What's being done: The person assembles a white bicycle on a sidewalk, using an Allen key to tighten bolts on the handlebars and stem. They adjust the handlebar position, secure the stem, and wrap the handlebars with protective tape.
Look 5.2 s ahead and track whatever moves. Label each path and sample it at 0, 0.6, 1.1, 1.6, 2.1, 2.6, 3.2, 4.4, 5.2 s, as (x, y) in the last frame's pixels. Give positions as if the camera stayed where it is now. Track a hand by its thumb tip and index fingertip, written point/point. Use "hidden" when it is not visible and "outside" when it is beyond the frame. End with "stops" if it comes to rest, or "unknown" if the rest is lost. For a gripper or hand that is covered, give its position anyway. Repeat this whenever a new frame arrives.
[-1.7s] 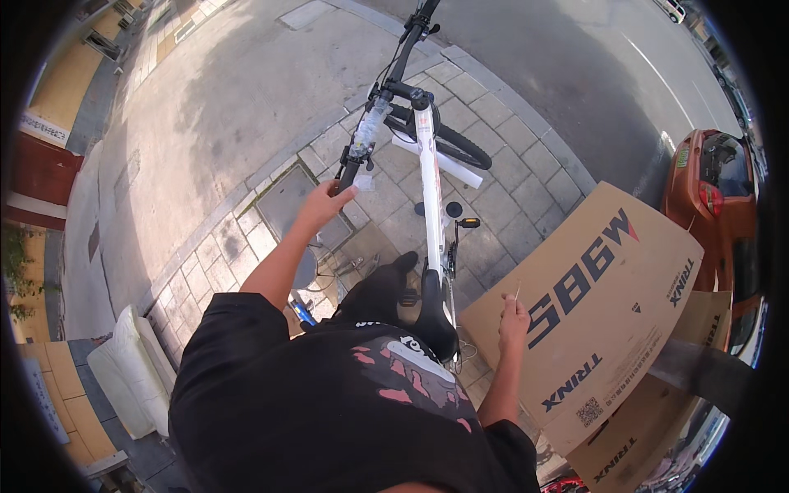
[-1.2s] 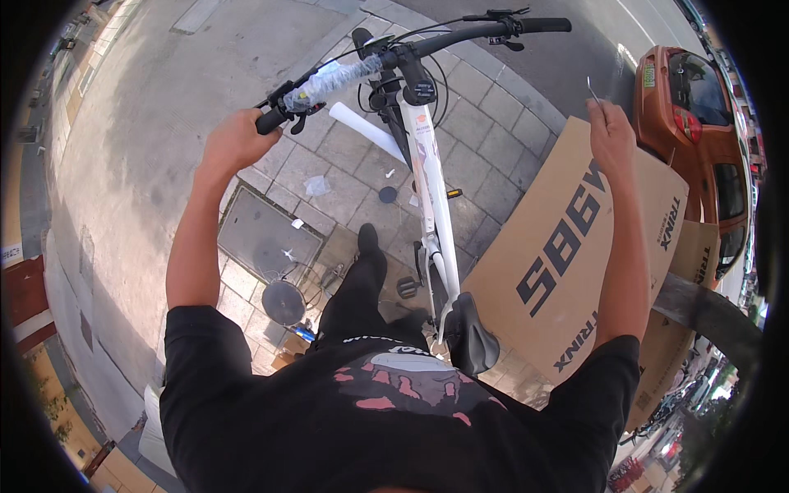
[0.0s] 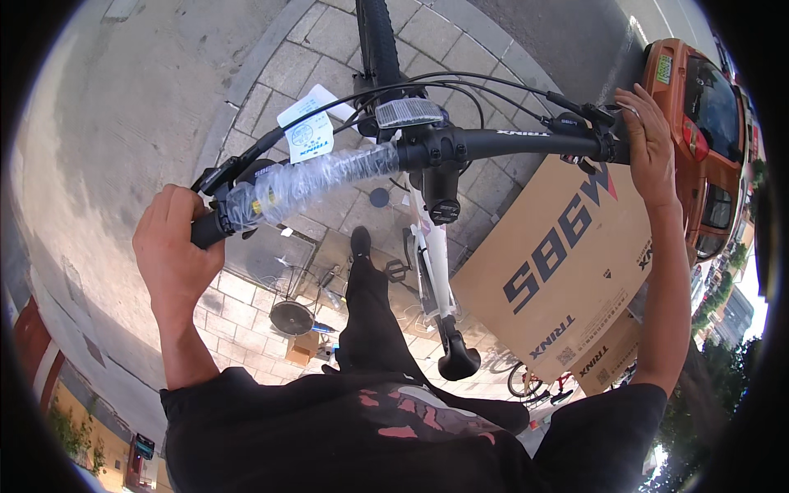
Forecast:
white bicycle: (434, 234) (407, 236) (456, 202) (478, 196) (468, 195) (471, 195) (464, 190) (463, 199) (461, 191)
silver Allen key: (626, 110) (639, 79) (611, 24) (617, 31) (630, 27) (627, 28) stops
left hand: (206, 221)/(196, 217) (212, 220)/(196, 214) (232, 175)/(220, 164) (270, 156)/(264, 134) (257, 151)/(245, 112) (257, 149)/(240, 120) (248, 140)/(234, 110) (238, 156)/(223, 124) (240, 144)/(228, 91)
right hand: (629, 109)/(621, 97) (635, 77)/(625, 86) (610, 26)/(606, 39) (620, 37)/(603, 45) (628, 33)/(613, 39) (626, 34)/(610, 39) stops

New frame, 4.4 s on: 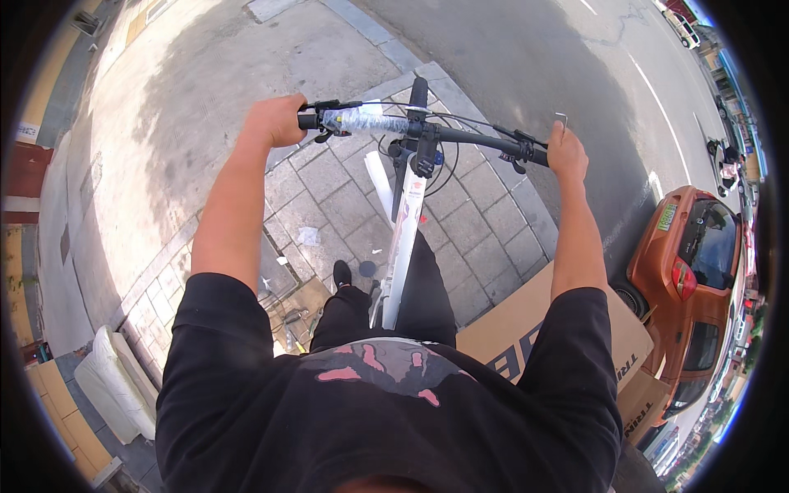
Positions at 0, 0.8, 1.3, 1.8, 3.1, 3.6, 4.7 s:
white bicycle: (408, 219) (409, 214) (408, 211) (412, 208) stops
left hand: (298, 126)/(301, 110) (302, 123)/(312, 97) (294, 127)/(307, 101) (304, 122)/(312, 100) (305, 124)/(311, 104) (307, 119)/(313, 97) (309, 119)/(315, 97)

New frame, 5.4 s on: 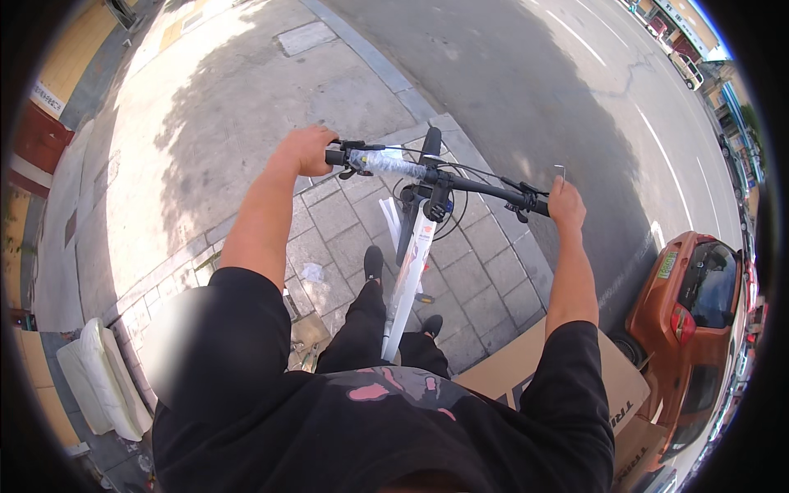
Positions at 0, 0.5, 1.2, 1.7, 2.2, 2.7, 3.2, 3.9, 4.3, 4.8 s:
silver Allen key: (562, 173) (564, 173) (566, 171) (536, 177) (446, 225) (439, 222) (439, 219) (451, 223) (466, 232) (467, 224)
left hand: (326, 163)/(335, 143) (329, 162)/(335, 142) (327, 160)/(328, 148) (316, 162)/(330, 133) (351, 266)/(349, 248) (297, 335)/(290, 328) (315, 321)/(311, 315) (321, 316)/(318, 308) (449, 230)/(449, 234) (447, 216)/(451, 216)
right hand: (559, 177)/(559, 189) (559, 176)/(559, 188) (561, 175)/(562, 186) (528, 183)/(536, 185) (444, 232)/(443, 227) (437, 229)/(437, 222) (440, 227)/(438, 219) (446, 227)/(441, 230) (475, 233)/(477, 231) (475, 222)/(477, 220)

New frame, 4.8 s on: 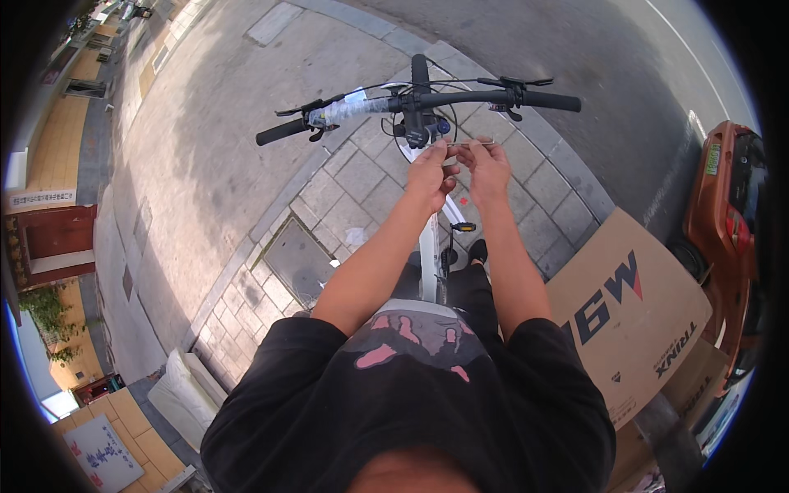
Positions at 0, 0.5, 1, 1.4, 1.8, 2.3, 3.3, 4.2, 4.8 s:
right hand: (474, 141)/(477, 138) (493, 132)/(483, 136) (497, 132)/(483, 131) (495, 128)/(486, 133) (494, 132)/(488, 128) (490, 131)/(480, 133) (493, 131)/(483, 135) (496, 129)/(488, 128) (499, 131)/(486, 137)

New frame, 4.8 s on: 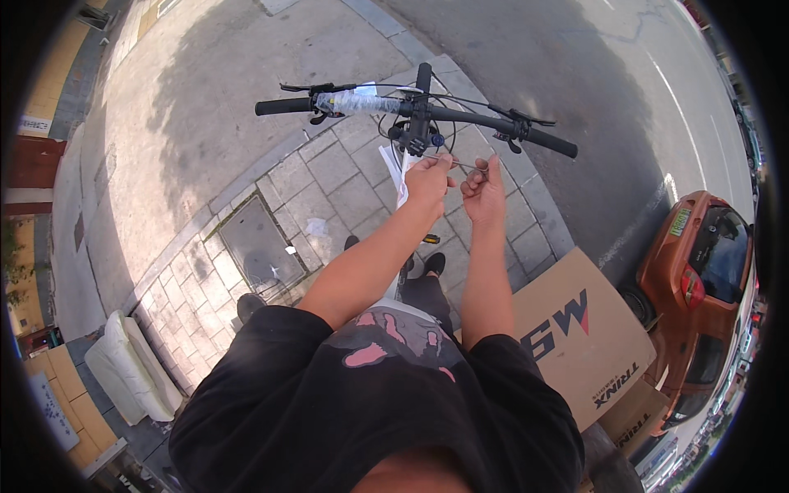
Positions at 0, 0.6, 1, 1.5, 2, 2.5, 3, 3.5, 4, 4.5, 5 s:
silver Allen key: (462, 165) (457, 161) (455, 164) (464, 162) (460, 161) (458, 159) (457, 165) (459, 167) (474, 165) (426, 180) (364, 140)
left hand: (447, 156)/(451, 160) (444, 151)/(445, 159) (444, 153)/(443, 163) (442, 150)/(442, 159) (441, 150)/(440, 158) (440, 149)/(440, 160) (438, 152)/(436, 162) (440, 150)/(438, 161) (456, 151)/(458, 162) (427, 189)/(422, 175) (383, 136)/(392, 134)
right hand: (493, 158)/(478, 160) (483, 160)/(473, 156) (477, 165)/(473, 175) (479, 178)/(485, 163) (483, 175)/(483, 164) (478, 152)/(481, 168) (480, 174)/(476, 171) (478, 173)/(474, 183) (494, 171)/(485, 184) (434, 171)/(438, 175) (361, 134)/(378, 140)

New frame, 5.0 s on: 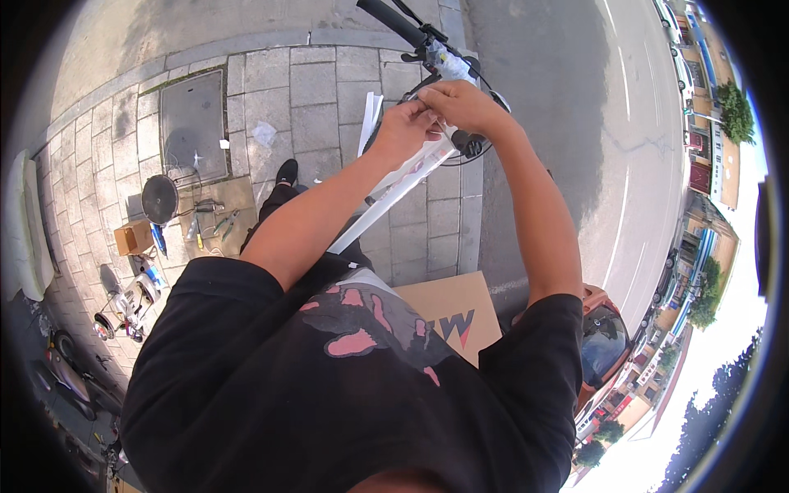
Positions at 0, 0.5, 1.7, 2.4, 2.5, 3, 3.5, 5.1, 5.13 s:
left hand: (435, 110)/(441, 113) (432, 113)/(438, 115) (431, 119)/(433, 120) (435, 133)/(433, 123) (432, 124)/(434, 112) (430, 131)/(432, 121) (433, 125)/(440, 120) stops
right hand: (423, 96)/(428, 110) (409, 100)/(418, 107) (405, 95)/(405, 110) (407, 95)/(414, 98) (403, 87)/(409, 91) (405, 113)/(409, 110) (396, 105)/(409, 112) (408, 99)/(409, 110) (411, 100)/(412, 109)

